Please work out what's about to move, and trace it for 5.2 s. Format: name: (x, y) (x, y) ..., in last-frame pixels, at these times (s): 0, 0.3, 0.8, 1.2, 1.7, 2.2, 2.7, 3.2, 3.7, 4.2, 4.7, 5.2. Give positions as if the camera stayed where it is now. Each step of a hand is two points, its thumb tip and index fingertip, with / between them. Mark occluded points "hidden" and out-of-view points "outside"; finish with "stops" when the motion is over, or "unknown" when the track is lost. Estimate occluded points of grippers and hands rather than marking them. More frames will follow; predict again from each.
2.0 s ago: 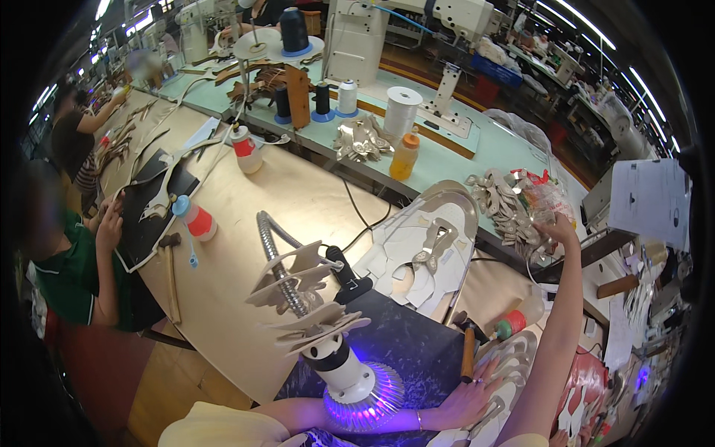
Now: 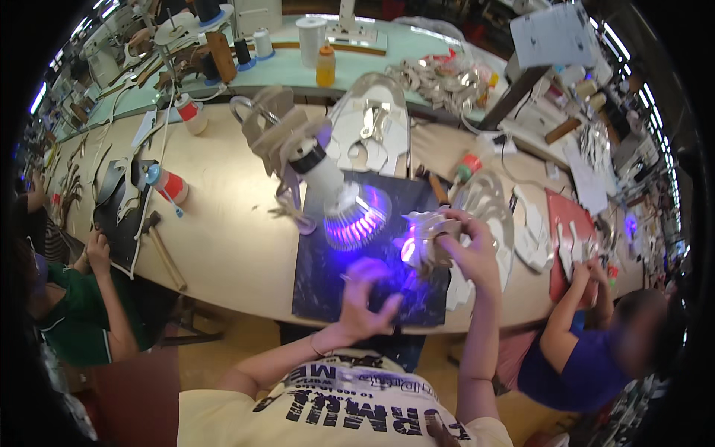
bundle of metallic shoe straps: (430, 241) (377, 254) (392, 271) (379, 273) (383, 255) (378, 265) (377, 263) (383, 256) (379, 254) (376, 258) (385, 247) (382, 245)
left hand: (393, 292)/(385, 272) (349, 245)/(363, 246) (373, 267)/(381, 261) (359, 254)/(371, 250) (369, 253)/(375, 251) (349, 248)/(361, 243) (362, 251)/(362, 247) (366, 255)/(372, 244) (352, 243)/(364, 240) (344, 237)/(357, 236) (373, 239)/(369, 222) (362, 226)/(361, 212)
right hand: (439, 236)/(440, 213) (391, 245)/(409, 212) (386, 294)/(404, 271) (400, 268)/(394, 256) (395, 268)/(402, 252) (399, 267)/(396, 258) (391, 268)/(391, 261) (387, 270)/(394, 258) (388, 269)/(393, 251) (392, 256)/(389, 250) (398, 232)/(393, 232) (399, 226)/(392, 227)

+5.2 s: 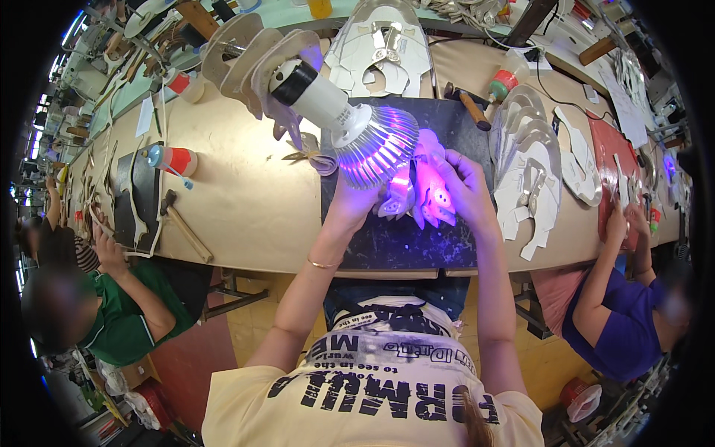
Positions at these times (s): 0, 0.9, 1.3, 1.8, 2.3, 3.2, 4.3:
bundle of metallic shoe straps: (417, 182) (413, 186) (411, 185) (409, 194) (410, 199) (408, 204) (260, 235)
left hand: (390, 163)/(387, 147) (360, 153)/(380, 150) (359, 146)/(378, 142) (384, 175)/(393, 163) (379, 186)/(385, 175) (392, 204)/(386, 177) (232, 217)/(233, 195)
right hand: (434, 159)/(425, 161) (433, 158)/(429, 171) (429, 151)/(425, 164) (436, 180)/(431, 160) (428, 197)/(427, 182) (416, 205)/(425, 192) (456, 130)/(453, 122)

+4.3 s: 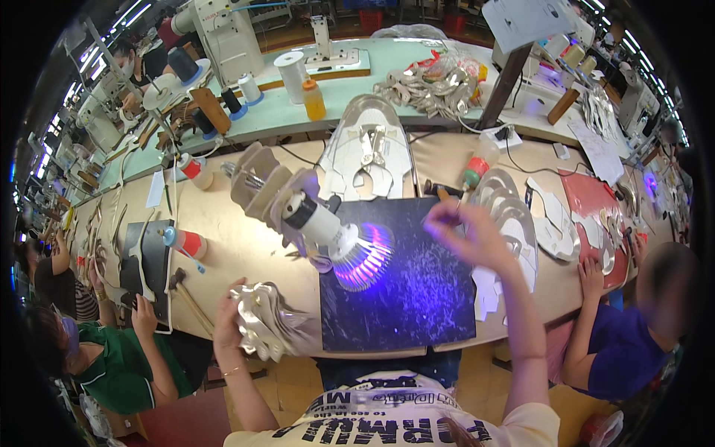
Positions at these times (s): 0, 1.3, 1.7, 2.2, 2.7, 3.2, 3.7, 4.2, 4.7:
bundle of metallic shoe straps: (266, 320) (254, 299) (254, 299) (254, 299) (241, 212) (274, 113) stops
bundle of metallic shoe straps: (447, 92) (460, 125) (425, 340) (422, 307) (422, 311) (418, 316) (409, 306) (420, 309) (400, 284)
left hand: (241, 301)/(241, 282) (348, 307)/(334, 283) (395, 329)/(390, 295) (251, 276)/(223, 272) (247, 203)/(237, 189) (265, 105)/(242, 99) (185, 173)/(185, 163) (416, 311)/(413, 288) (398, 279)/(401, 266)
right hand: (430, 228)/(428, 221) (476, 104)/(474, 97) (432, 319)/(421, 304) (429, 281)/(423, 273) (432, 286)/(427, 274) (425, 292)/(425, 279) (420, 282)/(416, 266) (416, 274)/(412, 249) (412, 284)/(416, 247)

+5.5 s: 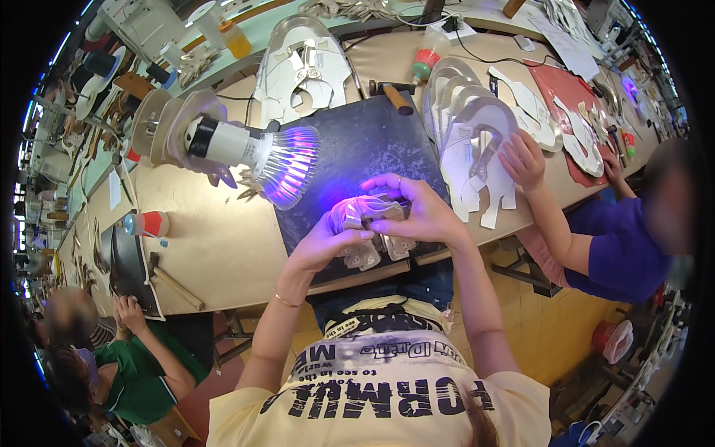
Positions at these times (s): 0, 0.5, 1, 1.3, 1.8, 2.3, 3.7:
left hand: (370, 231)/(373, 205) (353, 249)/(375, 224) (343, 233)/(366, 224) (340, 212)/(365, 210) (330, 196)/(367, 205) (330, 195)/(366, 205) (320, 192)/(353, 196)
right hand: (375, 227)/(368, 188) (381, 231)/(374, 193) (373, 224)/(375, 196) (372, 212)/(375, 185) (371, 208)/(378, 184) (371, 209)/(379, 183) (360, 207)/(365, 180)

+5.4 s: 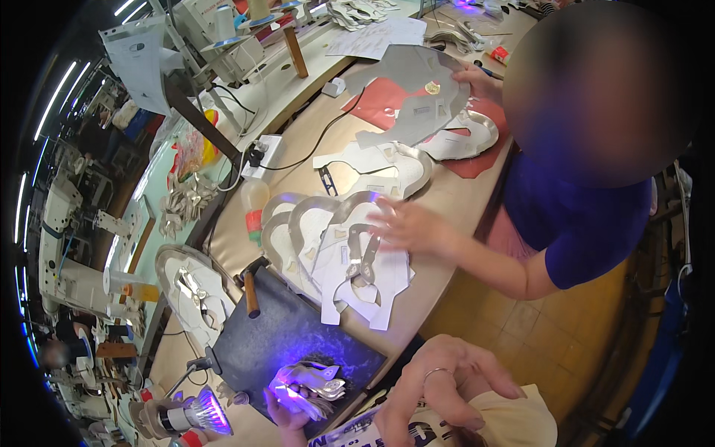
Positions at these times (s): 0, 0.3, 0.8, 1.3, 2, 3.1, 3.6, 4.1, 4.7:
bundle of metallic shoe straps: hidden hidden (311, 379) (310, 379) (314, 378) (291, 383) (293, 384) (292, 404) (286, 400)
right hand: (522, 396)/(480, 428) (523, 391)/(473, 425) (528, 416)/outside (493, 441)/outside (315, 382)/(311, 369) (298, 376)/(287, 363) (297, 383)/(288, 371) (297, 420)/(282, 401) (299, 403)/(282, 402)

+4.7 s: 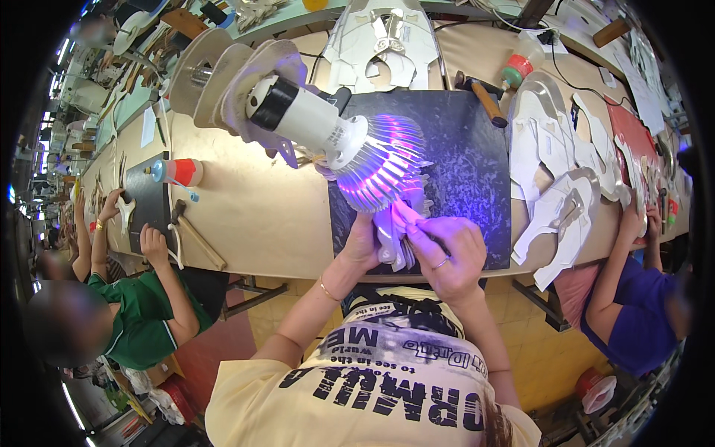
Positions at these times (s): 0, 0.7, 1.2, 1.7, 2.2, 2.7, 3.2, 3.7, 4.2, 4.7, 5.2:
bundle of metallic shoe straps: (399, 223) (413, 219) (416, 205) (405, 219) (408, 224) (407, 225) (413, 222) (408, 235) stops
left hand: (366, 192)/(401, 184) (384, 208)/(420, 205) (389, 216)/(408, 196) (389, 248)/(410, 210) (389, 261)/(398, 208) (380, 225)/(397, 203) (372, 219)/(399, 200) (385, 233)/(414, 215) (384, 244)/(413, 218) (384, 258)/(415, 222) (399, 247)/(405, 208)
right hand: (418, 241)/(414, 224) (435, 231)/(441, 221) (429, 239)/(427, 222) (422, 238)/(424, 216) (415, 243)/(427, 238) (415, 245)/(411, 221) (412, 245)/(418, 223) (425, 251)/(415, 219) (431, 259)/(433, 254) (430, 266)/(422, 246) (425, 266)/(417, 237)

